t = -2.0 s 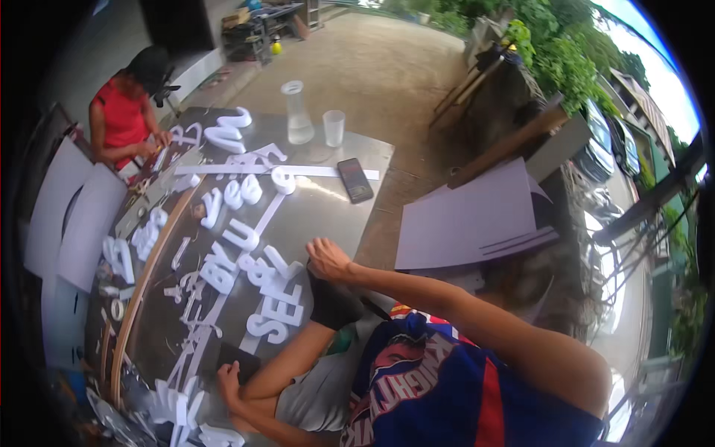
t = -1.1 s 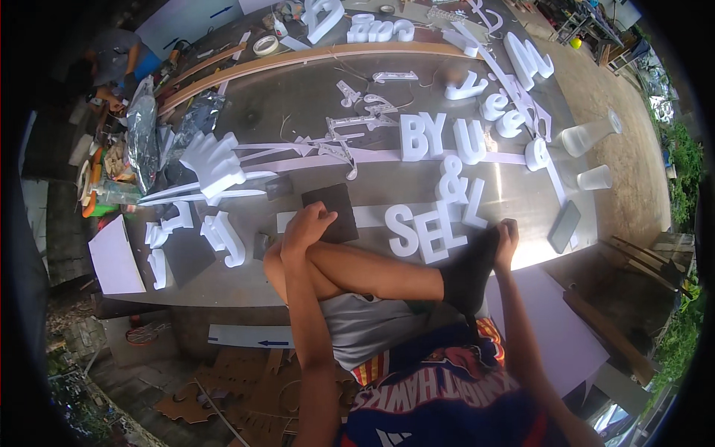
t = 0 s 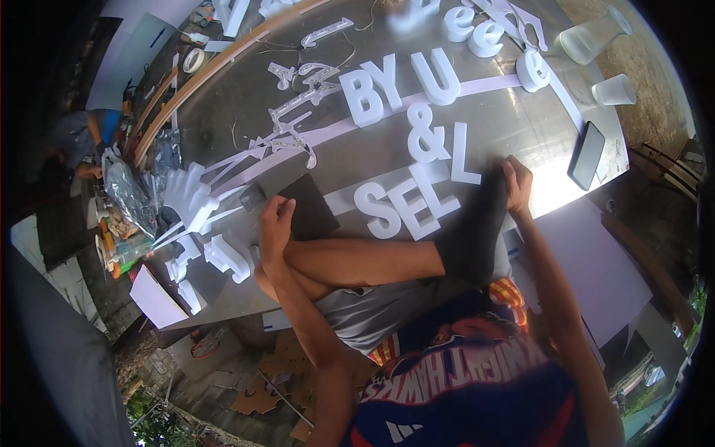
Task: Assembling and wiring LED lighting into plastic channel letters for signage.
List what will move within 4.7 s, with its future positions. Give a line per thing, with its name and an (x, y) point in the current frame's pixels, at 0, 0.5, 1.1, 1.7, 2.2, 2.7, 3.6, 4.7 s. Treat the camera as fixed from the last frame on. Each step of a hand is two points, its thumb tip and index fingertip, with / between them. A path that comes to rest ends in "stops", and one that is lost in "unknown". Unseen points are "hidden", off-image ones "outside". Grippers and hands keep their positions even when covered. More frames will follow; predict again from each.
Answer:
white L-shaped channel letter shell: (187, 249) (187, 249) (187, 249) (187, 249) (187, 249) (187, 249) (187, 249) (196, 265)
flat L-shaped LED backing plate with wire: (295, 105) (295, 105) (295, 105) (301, 103) (307, 103) (318, 243) (360, 264) (288, 252)
left hand: (292, 200)/(288, 205) (278, 195)/(274, 203) (267, 153)/(264, 153) (292, 117)/(285, 104) (309, 119)/(297, 117) (328, 253)/(311, 246) (267, 297)/(266, 296) (206, 273)/(196, 269)
right hand: (506, 163)/(509, 171) (496, 167)/(499, 174) (496, 166)/(501, 175) (503, 167)/(503, 175) (489, 145)/(479, 147) (356, 211)/(326, 215) (354, 231)/(332, 241) (280, 220)/(268, 237)

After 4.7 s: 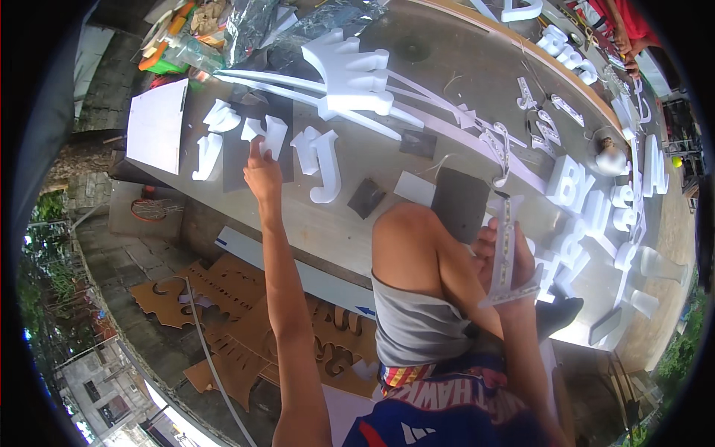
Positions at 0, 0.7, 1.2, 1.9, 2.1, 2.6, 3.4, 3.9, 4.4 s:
white L-shaped channel letter shell: (266, 134) (499, 347) (537, 365) (529, 367) (529, 372) (519, 383) (547, 413) (541, 430) (546, 435)
flat L-shaped LED backing plate with wire: (505, 253) (531, 329) (550, 359) (551, 369) (556, 363) (560, 376) (570, 392) (547, 404) (549, 408)
left hand: (268, 153)/(262, 139) (449, 386)/(477, 395) (480, 396)/(504, 397) (492, 380)/(505, 377) (497, 386)/(502, 377) (484, 379)/(499, 381) (522, 408)/(533, 401) (580, 417)/(561, 391) (571, 423)/(569, 410)
right hand: (522, 221)/(495, 221) (565, 306)/(533, 290) (575, 336)/(549, 333) (570, 364)/(562, 325) (565, 374)/(561, 331) (554, 393)/(571, 358) (528, 428)/(572, 379) (507, 424)/(531, 385) (508, 424)/(535, 388)

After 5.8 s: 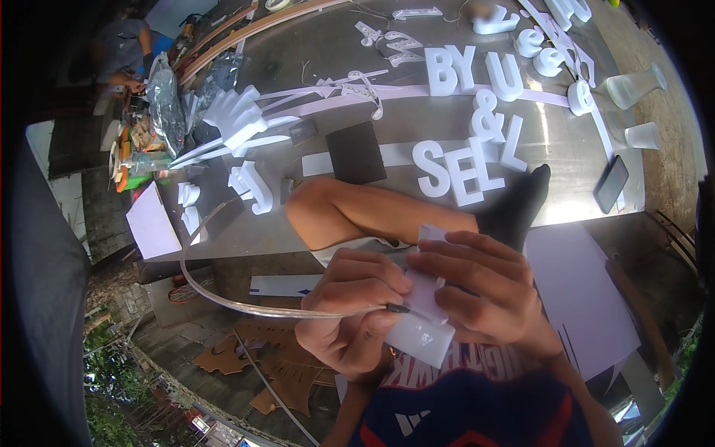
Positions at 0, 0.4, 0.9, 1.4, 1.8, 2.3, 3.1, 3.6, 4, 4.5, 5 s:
white L-shaped channel letter shell: (420, 335) (424, 327) (426, 311) (429, 316) (413, 323) (401, 316) (391, 296) (398, 280) (403, 262) (407, 273) (387, 305)
flat L-shaped LED backing plate with wire: (425, 288) (424, 280) (425, 268) (429, 273) (419, 280) (415, 277) (408, 257) (403, 246) (400, 232) (395, 237) (397, 270)
left hand: (403, 308)/(390, 289) (419, 302)/(410, 284) (415, 293)/(411, 271) (465, 347)/(437, 283) (458, 323)/(407, 291) (432, 304)/(391, 271) (428, 281)/(395, 246) (440, 293)/(382, 234) (409, 275)/(350, 210) (406, 295)/(352, 242) (420, 301)/(364, 285)
right hand: (426, 316)/(440, 289) (432, 321)/(449, 282) (438, 310)/(449, 267) (442, 321)/(450, 272) (428, 339)/(427, 282) (418, 331)/(433, 280) (413, 307)/(423, 268) (430, 270)/(422, 256) (429, 249)/(409, 230) (424, 265)/(410, 240) (439, 299)/(423, 276)

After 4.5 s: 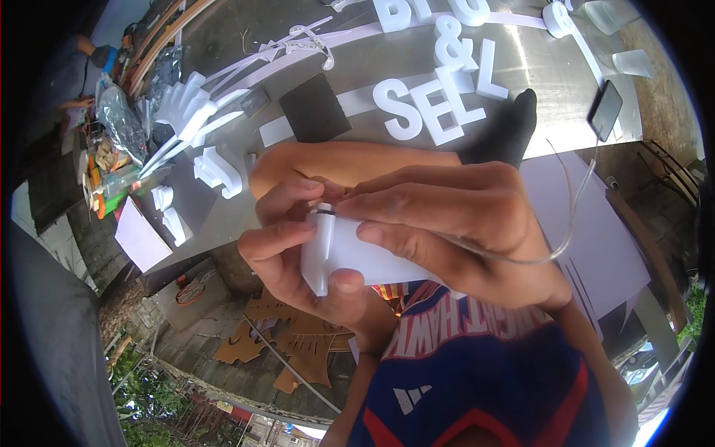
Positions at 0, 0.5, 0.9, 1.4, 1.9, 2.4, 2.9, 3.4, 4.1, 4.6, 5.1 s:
white L-shaped channel letter shell: (357, 253) (342, 296) (335, 305) (329, 286) (331, 286) (350, 295) (365, 299) (318, 160) (273, 245) (278, 219) (394, 99)
flat L-shaped LED backing plate with wire: (332, 208) (343, 251) (337, 262) (336, 252) (337, 252) (341, 259) (347, 266) hidden hidden hidden hidden
left hand: (353, 286)/(290, 221) (385, 282)/(308, 275) (392, 303)/(275, 254) (350, 296)/(276, 241) (355, 314)/(287, 254) (353, 309)/(285, 270) (338, 326)/(245, 295) (302, 300)/(207, 261) (260, 355)/(207, 314) (230, 270)/(221, 228) (352, 133)/(336, 106)
right hand: (378, 239)/(353, 208) (399, 288)/(377, 255) (396, 324)/(388, 278) (400, 272)/(376, 257) (399, 269)/(375, 259) (419, 337)/(384, 269) (439, 363)/(419, 283) (363, 243)/(356, 112) (292, 330)/(243, 194) (308, 238)/(290, 176) (448, 96)/(438, 72)

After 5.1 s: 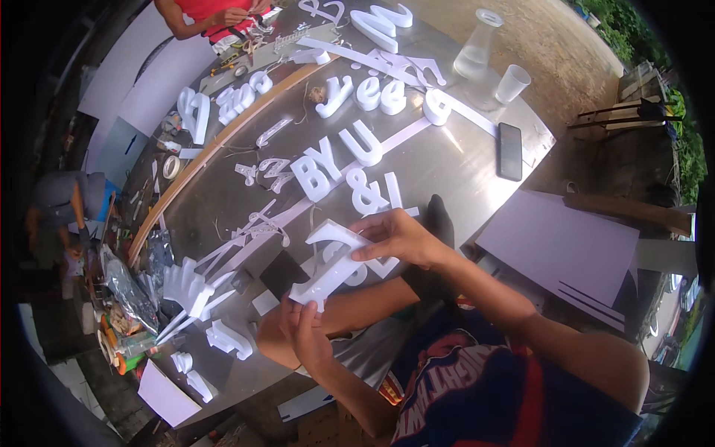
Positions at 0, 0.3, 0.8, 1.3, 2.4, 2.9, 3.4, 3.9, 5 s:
white L-shaped channel letter shell: (331, 268) (362, 218) (289, 128) (287, 127) (309, 117) (309, 117) (312, 115) stops
left hand: (311, 303)/(297, 285) (335, 243)/(325, 229) (266, 147)/(267, 141) (275, 135)/(277, 143) (282, 129)/(275, 132) (273, 139)/(265, 124) (323, 131)/(306, 121) (322, 132)/(307, 124) (323, 134)/(301, 123)
right hand: (358, 258)/(351, 236) (397, 209)/(392, 199) (397, 162)/(392, 162) (411, 174)/(411, 172) stops

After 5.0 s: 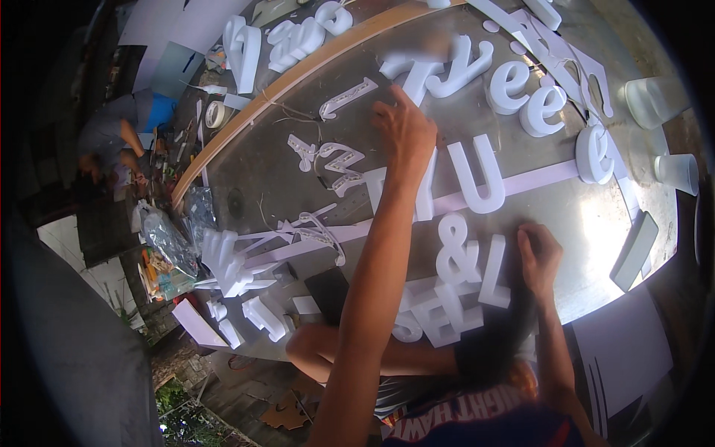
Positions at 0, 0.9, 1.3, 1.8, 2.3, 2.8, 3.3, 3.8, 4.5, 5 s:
white L-shaped channel letter shell: (414, 80) (394, 81) (409, 83) stops
flat J-shaped LED backing plate with wire: (347, 98) (347, 98) (347, 98) (349, 97) (217, 149) (190, 412) (319, 441) outside outside outside
white J-shaped channel letter shell: (267, 317) (267, 317) (267, 317) (267, 317) (267, 317) (267, 317) (267, 317) (270, 307) (247, 341) (200, 414)
left hand: (423, 121)/(391, 95) (397, 115)/(371, 83) (422, 110)/(369, 82) (346, 114)/(335, 94) (228, 165)/(239, 140) (211, 418)/(193, 400) outside/(310, 433) (291, 316)/(266, 324) (267, 361)/(260, 349) outside
right hand: (525, 231)/(525, 228) (528, 248)/(530, 243) (531, 248)/(534, 243) (536, 242)/(538, 239) (539, 234)/(541, 229) (540, 261)/(537, 252) (336, 429)/(333, 406) outside/(337, 444) outside unknown

